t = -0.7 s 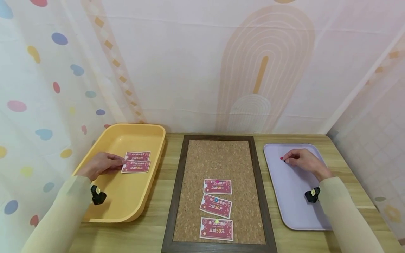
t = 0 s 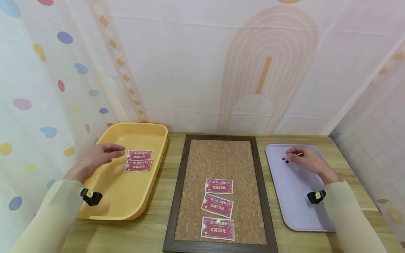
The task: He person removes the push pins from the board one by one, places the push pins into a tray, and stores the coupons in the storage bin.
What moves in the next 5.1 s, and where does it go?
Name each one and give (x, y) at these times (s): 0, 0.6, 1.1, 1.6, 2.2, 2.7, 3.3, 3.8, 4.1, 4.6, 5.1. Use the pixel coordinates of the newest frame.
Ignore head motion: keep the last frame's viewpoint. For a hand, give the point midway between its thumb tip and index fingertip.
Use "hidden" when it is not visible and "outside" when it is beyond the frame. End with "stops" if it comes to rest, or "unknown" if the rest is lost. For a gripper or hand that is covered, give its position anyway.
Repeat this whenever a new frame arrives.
left hand: (118, 151) (139, 150) (165, 162) (185, 172) (192, 176) (196, 177) stops
right hand: (277, 155) (265, 155) (250, 160) (231, 169) (218, 173) (211, 178) stops

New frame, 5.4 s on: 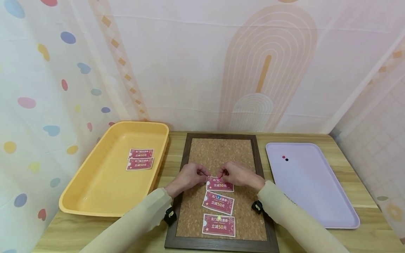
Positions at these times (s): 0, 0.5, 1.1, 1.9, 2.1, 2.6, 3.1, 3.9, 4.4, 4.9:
pink coupon: (220, 183) (220, 184) (220, 184) (220, 184) (220, 184) (220, 184) (220, 184) (218, 178) (213, 170) (204, 167)
pink push pin: (220, 179) (220, 179) (220, 178) (220, 178) (220, 177) (220, 177) (221, 177) (226, 163) (235, 160) (248, 158)
left hand: (199, 177) (199, 177) (199, 177) (199, 177) (199, 178) (199, 178) (199, 177) (197, 172) (191, 163) (182, 160)
right hand: (211, 178) (210, 179) (210, 178) (210, 178) (210, 178) (210, 178) (212, 178) (218, 163) (226, 160) (239, 157)

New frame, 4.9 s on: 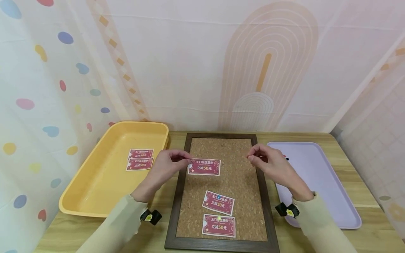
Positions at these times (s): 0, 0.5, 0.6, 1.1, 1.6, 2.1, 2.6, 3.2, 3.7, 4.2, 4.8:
pink coupon: (204, 167) (189, 163) (185, 162) (163, 157) (148, 157) (139, 159) (138, 162) (139, 166) (140, 171) stops
pink push pin: (248, 157) (266, 153) (269, 153) (283, 151) (292, 151) (297, 153) (299, 156) (295, 159) (290, 161) stops
left hand: (182, 160) (166, 156) (162, 156) (141, 151) (126, 151) (120, 154) (119, 158) (120, 162) (121, 166) (122, 166) (121, 149)
right hand: (239, 157) (257, 154) (260, 153) (274, 152) (283, 151) (287, 153) (288, 155) (285, 159) (280, 161) stops

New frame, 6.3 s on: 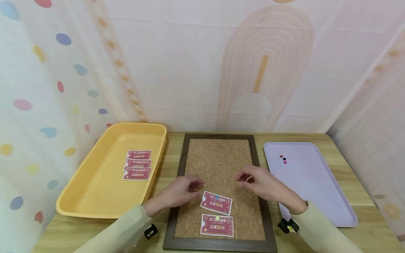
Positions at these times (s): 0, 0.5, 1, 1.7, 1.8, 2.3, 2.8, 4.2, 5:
pink coupon: (216, 203) (216, 203) (217, 203) (217, 203) (217, 203) (217, 203) (217, 203) (217, 204) (215, 195)
blue push pin: (216, 197) (216, 197) (217, 197) (218, 196) (218, 197) (217, 197) (217, 197) (217, 197) (230, 182)
right hand: (229, 181) (213, 192) (208, 195) (208, 196) (208, 196) (208, 197) (209, 197) (209, 197) (221, 180)

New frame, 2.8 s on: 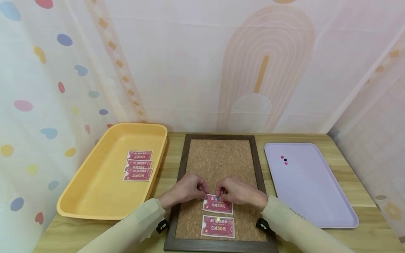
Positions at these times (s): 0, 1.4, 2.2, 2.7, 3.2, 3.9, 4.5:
pink coupon: (218, 204) (218, 205) (216, 196) (211, 186) (201, 177) (181, 168) (159, 165)
blue push pin: (218, 198) (218, 198) (231, 182) (245, 173) (258, 166) (279, 161) (290, 162)
left hand: (199, 195) (199, 195) (196, 188) (191, 178) (180, 169) (159, 161) (138, 158)
right hand: (210, 198) (210, 198) (222, 181) (236, 171) (249, 166) (269, 161) (281, 162)

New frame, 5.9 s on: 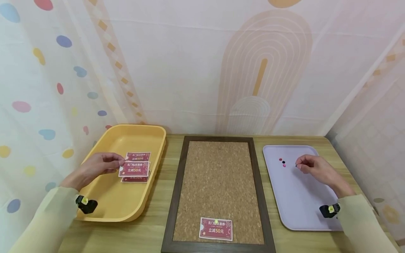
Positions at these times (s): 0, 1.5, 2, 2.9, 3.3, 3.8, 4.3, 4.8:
pink coupon: (134, 169) (135, 178) stops
left hand: (117, 162) (118, 154) (147, 158) (182, 191) (191, 203) (194, 213) (195, 216) (194, 218)
right hand: (286, 165) (281, 164) (273, 164) (248, 177) (234, 188) (223, 201) (214, 211) (208, 218)

